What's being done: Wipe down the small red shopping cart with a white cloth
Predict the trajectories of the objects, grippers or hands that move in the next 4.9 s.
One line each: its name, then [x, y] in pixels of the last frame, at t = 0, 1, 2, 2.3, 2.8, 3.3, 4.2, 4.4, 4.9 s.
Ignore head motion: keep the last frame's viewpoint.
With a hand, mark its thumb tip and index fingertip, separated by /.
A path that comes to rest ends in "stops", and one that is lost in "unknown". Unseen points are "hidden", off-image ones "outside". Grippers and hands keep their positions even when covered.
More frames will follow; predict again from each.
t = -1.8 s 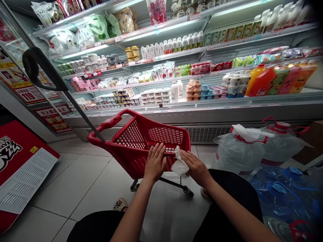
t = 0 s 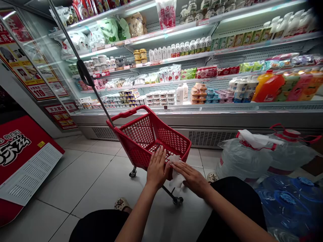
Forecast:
white wiping cloth: [175, 165] [184, 148] [194, 135] [186, 149] [177, 158] [186, 139] [179, 153] [173, 163] [172, 156]
left hand: [169, 163]/[168, 149] [175, 172]/[169, 151] [175, 172]/[168, 151] [176, 172]/[169, 151] [175, 172]/[167, 151] [175, 173]/[168, 151] [161, 164]/[154, 149] [158, 165]/[152, 151] [159, 181]/[157, 163]
right hand: [187, 178]/[173, 166] [188, 149]/[182, 141] [199, 138]/[197, 130] [182, 159]/[176, 151] [182, 162]/[173, 155] [189, 147]/[185, 137] [177, 163]/[170, 156] [169, 174]/[160, 166] [178, 162]/[168, 156]

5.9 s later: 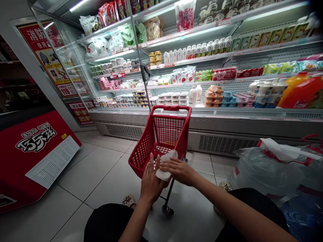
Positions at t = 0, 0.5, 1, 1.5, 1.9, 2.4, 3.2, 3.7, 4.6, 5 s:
small red shopping cart: [161, 143] [166, 144] [169, 145] [171, 145] [170, 145] [170, 146] [168, 146] [167, 149] [171, 143] [173, 143]
white wiping cloth: [166, 165] [173, 153] [190, 138] [187, 143] [194, 138] [209, 125] [194, 139] [198, 135] [178, 150] [190, 141]
left hand: [168, 174]/[160, 157] [166, 165]/[155, 150] [165, 168]/[160, 153] [165, 167]/[161, 152] [166, 167]/[162, 152] [165, 168]/[163, 153] [174, 163]/[168, 148] [174, 165]/[173, 150] [165, 170]/[164, 155] [168, 175]/[168, 158]
right hand: [170, 172]/[160, 168] [171, 163]/[164, 154] [187, 146]/[181, 138] [188, 150]/[179, 142] [190, 146]/[185, 136] [204, 134]/[202, 124] [189, 148]/[183, 139] [198, 143]/[192, 133] [175, 158]/[171, 148] [192, 149]/[186, 139]

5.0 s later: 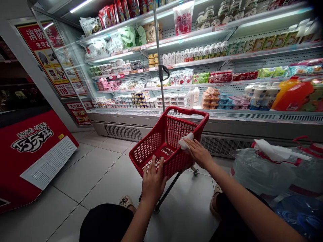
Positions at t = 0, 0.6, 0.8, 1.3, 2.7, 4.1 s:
white wiping cloth: [186, 141] [175, 154] [179, 149] [184, 148] [195, 160] [203, 158]
left hand: [164, 175]/[163, 158] [172, 179]/[167, 161] [163, 181]/[159, 158] [173, 175]/[169, 156] [179, 178]/[182, 159] [180, 166]/[180, 150]
right hand: [187, 149]/[182, 140] [175, 167]/[169, 156] [182, 160]/[175, 150] [183, 158]/[179, 149] [195, 171]/[190, 159] [201, 169]/[200, 156]

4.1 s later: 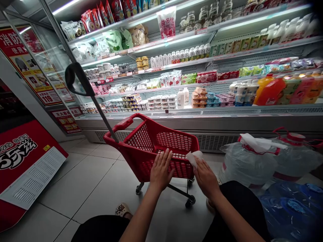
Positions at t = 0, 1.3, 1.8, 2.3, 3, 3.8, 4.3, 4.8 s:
white wiping cloth: [194, 158] [181, 153] [189, 152] [161, 152] [159, 152] [161, 155] [196, 153] [171, 157]
left hand: [173, 168]/[171, 152] [163, 165]/[163, 148] [152, 165]/[157, 151] [154, 162]/[154, 147] [152, 160]/[153, 146] [153, 165]/[153, 150] [153, 166]/[156, 150] [160, 166]/[161, 151]
right hand: [193, 169]/[191, 156] [175, 161]/[172, 150] [185, 158]/[182, 147] [157, 162]/[153, 150] [154, 162]/[150, 151] [156, 164]/[152, 153] [193, 160]/[189, 151] [172, 164]/[166, 154]

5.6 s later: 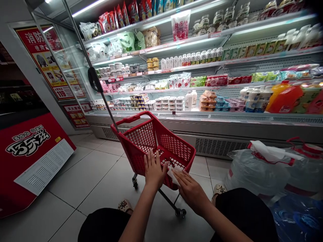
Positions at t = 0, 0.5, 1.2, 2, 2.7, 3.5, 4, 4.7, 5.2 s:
small red shopping cart: [155, 148] [154, 149] [156, 148] [160, 151] [162, 150] [159, 151] stops
white wiping cloth: [174, 174] [187, 159] [178, 169] [179, 180] [173, 163] [169, 155] [167, 160] [183, 137] [161, 161]
left hand: [166, 162]/[156, 151] [159, 167]/[156, 154] [155, 166]/[157, 153] [152, 170]/[148, 157] [163, 177]/[156, 160] [158, 181]/[147, 162] [169, 183]/[160, 165] [164, 181]/[158, 163] [168, 176]/[160, 161]
right hand: [181, 186]/[170, 172] [191, 165]/[184, 155] [186, 173]/[175, 164] [192, 178]/[179, 174] [182, 162]/[170, 156] [177, 155]/[168, 149] [176, 159]/[166, 154] [194, 140]/[183, 133] [168, 168]/[159, 160]

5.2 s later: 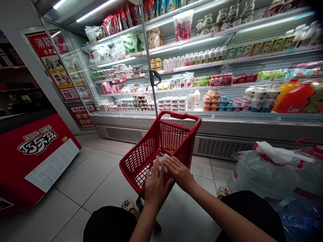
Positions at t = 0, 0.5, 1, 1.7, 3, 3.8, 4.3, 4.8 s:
small red shopping cart: [161, 152] [161, 151] [164, 148] [167, 148] [174, 148] [176, 146] [174, 149] [172, 148]
white wiping cloth: [164, 161] [170, 152] [173, 152] [177, 155] [167, 177] [183, 178] [168, 181] [176, 176]
left hand: [170, 177]/[163, 161] [175, 177]/[168, 159] [167, 180]/[161, 161] [161, 179]/[157, 160] [166, 177]/[163, 159] [176, 185]/[178, 167] [171, 181]/[167, 162] [175, 184]/[173, 163]
right hand: [171, 169]/[162, 160] [178, 159]/[170, 150] [182, 155]/[173, 148] [188, 160]/[177, 151] [177, 185]/[166, 173] [189, 186]/[181, 174] [177, 190]/[166, 179] [179, 185]/[170, 173]

